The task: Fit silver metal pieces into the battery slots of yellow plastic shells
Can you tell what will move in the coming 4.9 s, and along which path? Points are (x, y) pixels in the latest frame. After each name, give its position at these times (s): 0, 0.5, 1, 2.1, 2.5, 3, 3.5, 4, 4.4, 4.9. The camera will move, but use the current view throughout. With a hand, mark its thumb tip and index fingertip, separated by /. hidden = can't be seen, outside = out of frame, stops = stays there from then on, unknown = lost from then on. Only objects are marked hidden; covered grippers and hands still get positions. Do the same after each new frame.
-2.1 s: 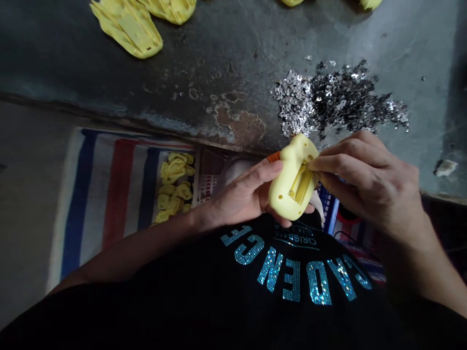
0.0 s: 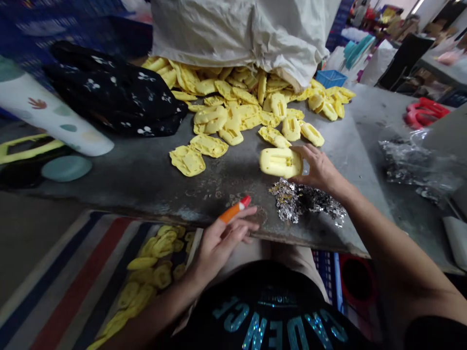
yellow plastic shell: (281, 161) (285, 242) (291, 253) (304, 272) (302, 276) (304, 277) (302, 279) (305, 276) (310, 280) (312, 292)
small silver metal piece: hidden hidden (324, 239) (320, 245) (318, 251) (318, 250) (313, 251) hidden hidden hidden
left hand: (249, 223)/(250, 207) (291, 269)/(278, 224) (283, 235)/(294, 229) (299, 244)/(320, 247) (301, 248)/(318, 243) (303, 249)/(319, 242) (299, 247)/(317, 243) (302, 258)/(305, 236) (308, 282)/(314, 253) (288, 284)/(298, 250)
right hand: (290, 180)/(287, 152) (276, 287)/(282, 229) (325, 238)/(325, 239) (323, 252)/(321, 253) (323, 257)/(317, 255) (327, 255)/(315, 251) (324, 256)/(310, 253) (315, 260)/(310, 245) (319, 265)/(316, 250) (320, 279)/(321, 258)

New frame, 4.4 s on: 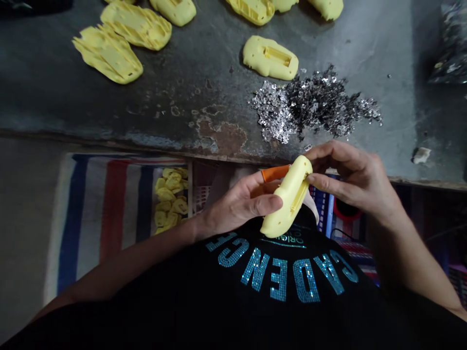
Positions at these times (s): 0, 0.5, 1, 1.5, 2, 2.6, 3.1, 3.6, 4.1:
yellow plastic shell: (287, 196) (289, 208) (257, 151) (279, 174) (279, 185) (281, 188) (281, 186) (276, 186) (275, 187)
small silver metal piece: hidden hidden (320, 166) (317, 168) (294, 175) (293, 177) hidden hidden hidden
left hand: (283, 197)/(300, 172) (261, 201)/(281, 170) (259, 189)/(254, 137) (266, 159)/(293, 159) (263, 163)/(300, 171) (267, 166)/(302, 171) (266, 169)/(298, 175) (257, 172)/(294, 164) (257, 170)/(294, 162)
right hand: (303, 182)/(302, 167) (304, 196)/(308, 177) (320, 171)/(317, 171) (316, 169)/(316, 169) (300, 178)/(296, 179) (299, 181)/(295, 184) (309, 178)/(296, 178) (302, 191)/(285, 174) (301, 191)/(283, 186)

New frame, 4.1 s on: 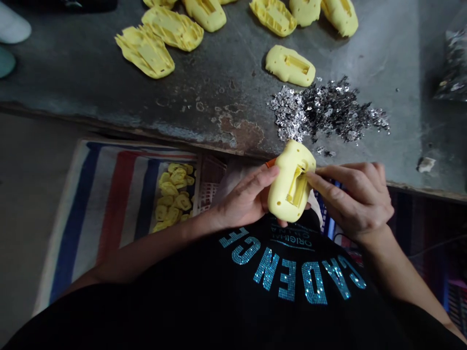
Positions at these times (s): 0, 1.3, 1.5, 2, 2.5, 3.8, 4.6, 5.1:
yellow plastic shell: (291, 181) (236, 139) (240, 139) (256, 145) (282, 173) (286, 178) (290, 183) (206, 176)
small silver metal piece: hidden hidden (301, 147) (304, 150) (307, 154) (295, 163) hidden hidden
left hand: (279, 162)/(308, 160) (228, 144)/(242, 123) (221, 135)/(245, 121) (243, 141)/(262, 134) (272, 157)/(294, 154) (275, 161)/(304, 160) (290, 191)/(293, 174) (187, 178)/(197, 171)
right hand: (313, 188)/(299, 180) (310, 137)/(306, 137) (306, 150)/(302, 150) (305, 149)/(306, 149) (308, 154)/(311, 158) (307, 169)/(295, 167) (299, 177)/(307, 147) (267, 115)/(260, 89)

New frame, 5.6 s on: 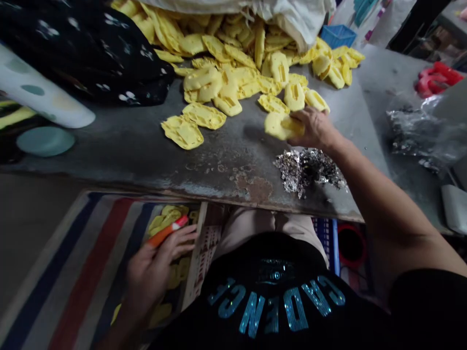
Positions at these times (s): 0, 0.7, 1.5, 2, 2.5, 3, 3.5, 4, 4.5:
yellow plastic shell: (284, 126) (295, 220) (291, 221) (300, 218) (299, 221) (312, 222) (309, 230) (309, 234) (312, 237)
small silver metal piece: hidden hidden hidden hidden (338, 192) (339, 203) (320, 207) (324, 212) hidden
right hand: (287, 143)/(286, 122) (327, 197)/(323, 195) (335, 193)/(333, 193) (354, 193)/(346, 191) (341, 193)/(338, 194) (342, 205)/(341, 204) (324, 212)/(322, 209) (328, 216)/(326, 215) (333, 218)/(329, 213)

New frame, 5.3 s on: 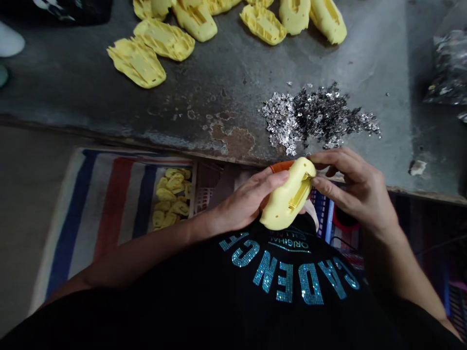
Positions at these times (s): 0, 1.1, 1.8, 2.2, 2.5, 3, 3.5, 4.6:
yellow plastic shell: (288, 193) hidden (280, 176) (282, 184) (281, 185) (289, 182) (292, 189) (257, 156)
small silver metal piece: hidden hidden (303, 170) (298, 176) (295, 175) hidden hidden hidden
right hand: (310, 179)/(307, 166) (299, 172)/(295, 168) (304, 176)/(306, 175) (301, 179)/(299, 182) (300, 181)/(295, 185) (297, 186)/(303, 155) (302, 187)/(314, 162) (309, 164)/(308, 163)

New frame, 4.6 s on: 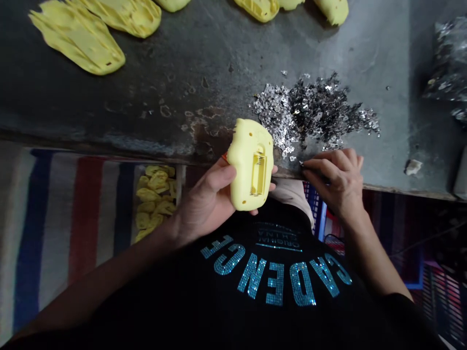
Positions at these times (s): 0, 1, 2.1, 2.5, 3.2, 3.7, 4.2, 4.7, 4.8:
yellow plastic shell: (251, 164) (278, 199) (279, 194) (281, 194) (291, 161) (258, 152) (269, 188) (281, 195) (282, 195)
small silver metal piece: (301, 164) (287, 181) (289, 177) (293, 177) hidden hidden hidden hidden hidden
small silver metal piece: hidden hidden hidden hidden hidden hidden (304, 160) (287, 177) (286, 178)
left hand: (239, 163)/(265, 144) (267, 180)/(296, 184) (273, 186)/(300, 178) (269, 184)/(290, 171) (305, 171)/(285, 135) (260, 165)/(249, 126) (254, 181)/(278, 160) (268, 192)/(287, 162) (269, 193)/(288, 164)
right hand: (307, 166)/(305, 166) (293, 179)/(293, 185) (296, 177)/(295, 179) (296, 179)/(294, 177) (316, 164)/(309, 167) (307, 163)/(304, 166) (304, 159)/(305, 164) (289, 177)/(295, 186) (290, 178)/(293, 186)

